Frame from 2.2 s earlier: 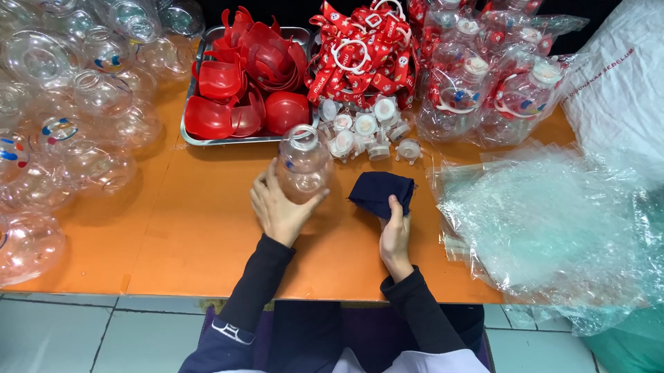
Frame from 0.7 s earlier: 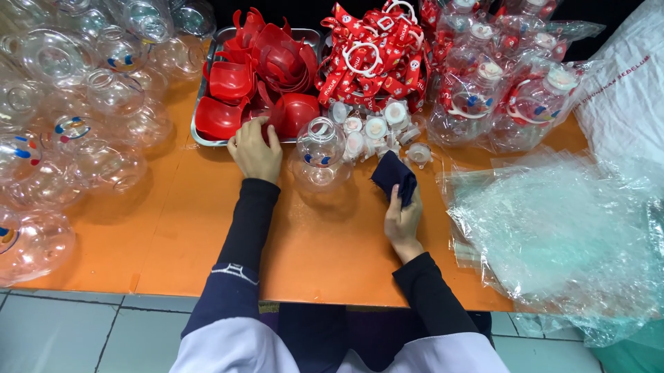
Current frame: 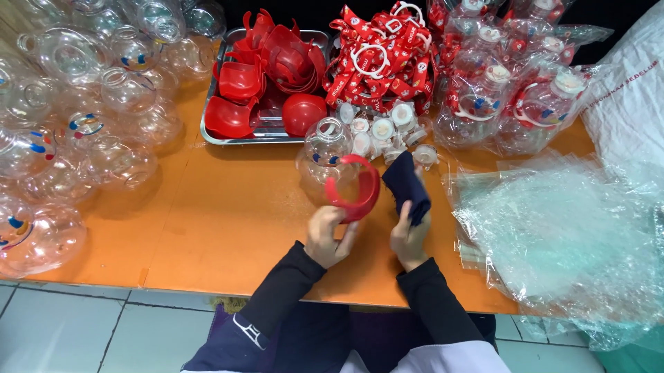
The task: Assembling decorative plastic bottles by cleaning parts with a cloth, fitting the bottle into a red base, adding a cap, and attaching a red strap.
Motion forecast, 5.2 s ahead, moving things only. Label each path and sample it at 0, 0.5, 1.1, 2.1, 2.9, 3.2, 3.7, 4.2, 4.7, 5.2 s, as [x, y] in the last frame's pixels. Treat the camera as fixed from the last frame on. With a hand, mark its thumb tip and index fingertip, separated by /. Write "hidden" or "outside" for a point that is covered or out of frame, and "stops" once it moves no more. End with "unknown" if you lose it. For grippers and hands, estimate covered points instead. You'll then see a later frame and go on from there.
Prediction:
navy blue cloth: [407, 186] [362, 214] [371, 230] [377, 232] [363, 244] [380, 225] [392, 217] [401, 211] [394, 214] [383, 215]
red curved plastic base: [355, 191] [380, 195] [357, 211] [357, 220] [375, 220] [360, 244] [368, 236] [366, 208] [368, 212] [362, 207]
left hand: [358, 220]/[350, 215] [349, 203]/[360, 196] [337, 197]/[343, 216] [335, 193]/[348, 206] [340, 211]/[345, 234] [345, 225]/[353, 243] [338, 225]/[350, 240] [347, 209]/[354, 201] [357, 214]/[343, 180] [344, 211]/[345, 188]
right hand: [410, 201]/[406, 184] [355, 250]/[344, 205] [372, 271]/[353, 228] [378, 276]/[361, 227] [358, 288]/[342, 243] [380, 236]/[361, 215] [398, 224]/[382, 199] [402, 222]/[400, 197] [396, 247]/[388, 202] [384, 247]/[377, 207]

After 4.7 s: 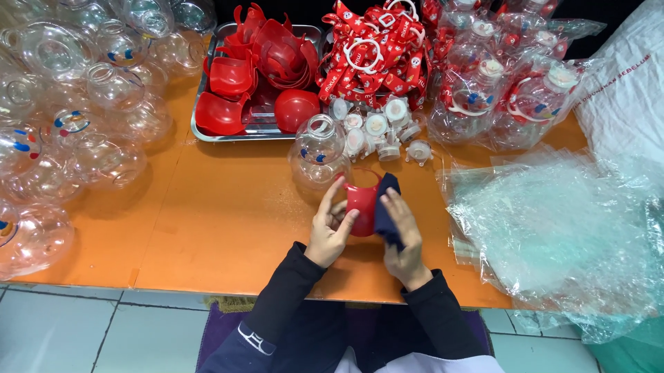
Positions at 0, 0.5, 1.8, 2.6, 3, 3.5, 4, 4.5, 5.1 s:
navy blue cloth: [388, 210] [378, 211] [390, 206] [369, 219] [385, 223] [365, 225] [401, 214] [382, 231] [371, 231]
red curved plastic base: [362, 208] [356, 203] [364, 220] [361, 204] [357, 215] [363, 198] [366, 208] [374, 207] [347, 208]
left hand: [351, 211]/[337, 177] [339, 207]/[339, 184] [350, 219]/[362, 190] [342, 211]/[349, 182] [332, 204]/[338, 181] [339, 206]/[345, 189] [336, 206]/[338, 183] [360, 212]/[365, 187] [315, 190]/[352, 183]
right hand: [391, 243]/[383, 198] [378, 243]/[372, 203] [384, 222]/[381, 191] [358, 258]/[351, 215] [381, 266]/[372, 218] [359, 249]/[348, 220] [401, 235]/[397, 201] [381, 250]/[385, 217] [369, 261]/[358, 224]

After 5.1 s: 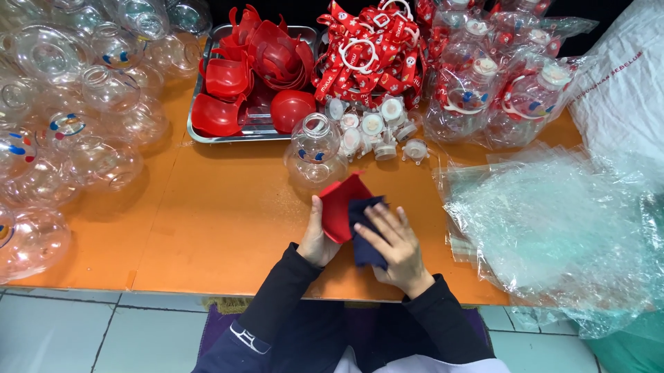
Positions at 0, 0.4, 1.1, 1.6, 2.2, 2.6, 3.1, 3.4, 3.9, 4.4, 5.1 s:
navy blue cloth: [368, 230] [351, 232] [361, 223] [360, 225] [364, 222] [358, 233] [359, 241] [372, 208] [363, 230] [347, 223] [370, 209]
red curved plastic base: [344, 207] [359, 211] [350, 212] [353, 212] [358, 211] [356, 210] [357, 215] [353, 218] [359, 214] [362, 214] [359, 229]
left hand: [312, 190]/[348, 182] [326, 200]/[365, 197] [322, 194]/[357, 194] [325, 198]/[347, 184] [333, 195]/[355, 181] [326, 191]/[350, 183] [329, 199]/[357, 193] [339, 188]/[362, 189] [339, 196]/[357, 191] [336, 190]/[354, 193] [343, 200]/[358, 188]
right hand: [366, 259]/[355, 223] [350, 259]/[338, 225] [354, 257]/[351, 212] [352, 257]/[351, 213] [356, 243]/[353, 205] [358, 261]/[347, 221] [357, 268]/[349, 231] [366, 233]/[366, 189] [361, 258]/[349, 221] [353, 249]/[345, 204] [380, 223]/[368, 202]

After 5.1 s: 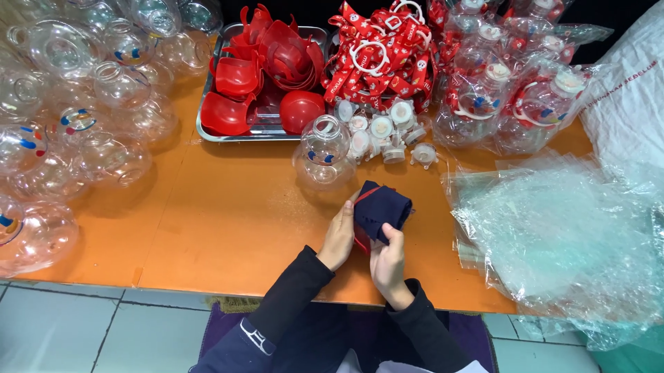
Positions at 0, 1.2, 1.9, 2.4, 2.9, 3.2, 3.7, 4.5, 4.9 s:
clear plastic bottle with printed face: [325, 156] [325, 156] [325, 156] [325, 157] [348, 193] [360, 198] [361, 206] [360, 202] [360, 200]
navy blue cloth: [381, 210] [424, 184] stops
red curved plastic base: [364, 230] [366, 216] [418, 183] [418, 182] [415, 156] [394, 159] [370, 168] [357, 168] [355, 168]
left hand: [349, 200]/[364, 188] [338, 198]/[358, 179] [319, 181]/[297, 157] [336, 182]/[302, 137] [353, 222]/[330, 184] [356, 223]/[348, 179] [358, 238]/[339, 159] [361, 226]/[348, 175] [357, 226]/[340, 159]
right hand: [385, 225]/[374, 203] [398, 211]/[384, 189] [415, 188]/[430, 178] [426, 189]/[432, 177] [439, 171]/[447, 152] [419, 166]/[422, 149] [384, 169]/[383, 166] [379, 179]/[381, 157] [401, 177]/[396, 148]

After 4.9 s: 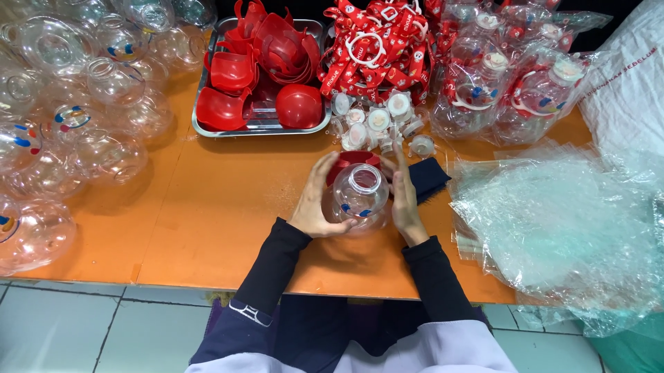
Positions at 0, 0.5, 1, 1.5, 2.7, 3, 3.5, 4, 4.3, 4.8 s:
left hand: [357, 223]/[338, 155] [366, 229]/[346, 160] [363, 235]/[348, 166] [360, 227]/[348, 165] [364, 223]/[347, 174] [365, 227]/[345, 178] [362, 220]/[338, 180] stops
right hand: [401, 173]/[396, 144] [396, 196]/[374, 160] [375, 170]/[372, 171] [365, 167]/[361, 146] [370, 166]/[367, 146] [374, 169]/[371, 151] [377, 169]/[374, 154] [377, 160]/[374, 157] stops

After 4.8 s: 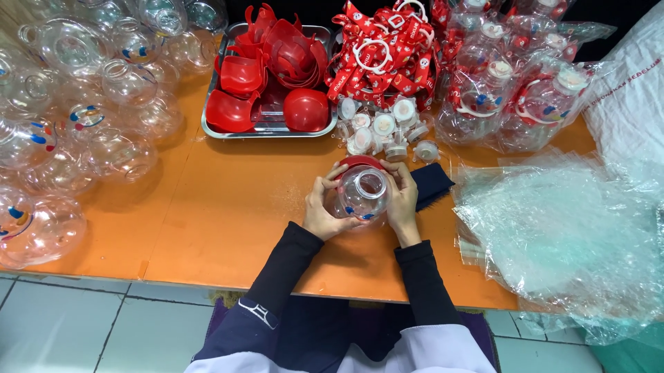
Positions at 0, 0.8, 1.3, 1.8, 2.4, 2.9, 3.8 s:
red curved plastic base: [361, 166] [356, 187] [356, 187] [355, 187] [355, 187] [356, 188] [346, 190]
white translucent bottle cap: [396, 150] [396, 150] [396, 150] [396, 150] [397, 147] [410, 148] [364, 157]
left hand: [369, 223]/[340, 186] [366, 213]/[338, 164] [364, 224]/[341, 166] stops
right hand: [383, 168]/[378, 165] [401, 178]/[377, 170] [410, 178]/[385, 164] [387, 182]/[378, 170] [387, 159]/[396, 144] [409, 160]/[417, 156] [366, 174]/[362, 156]

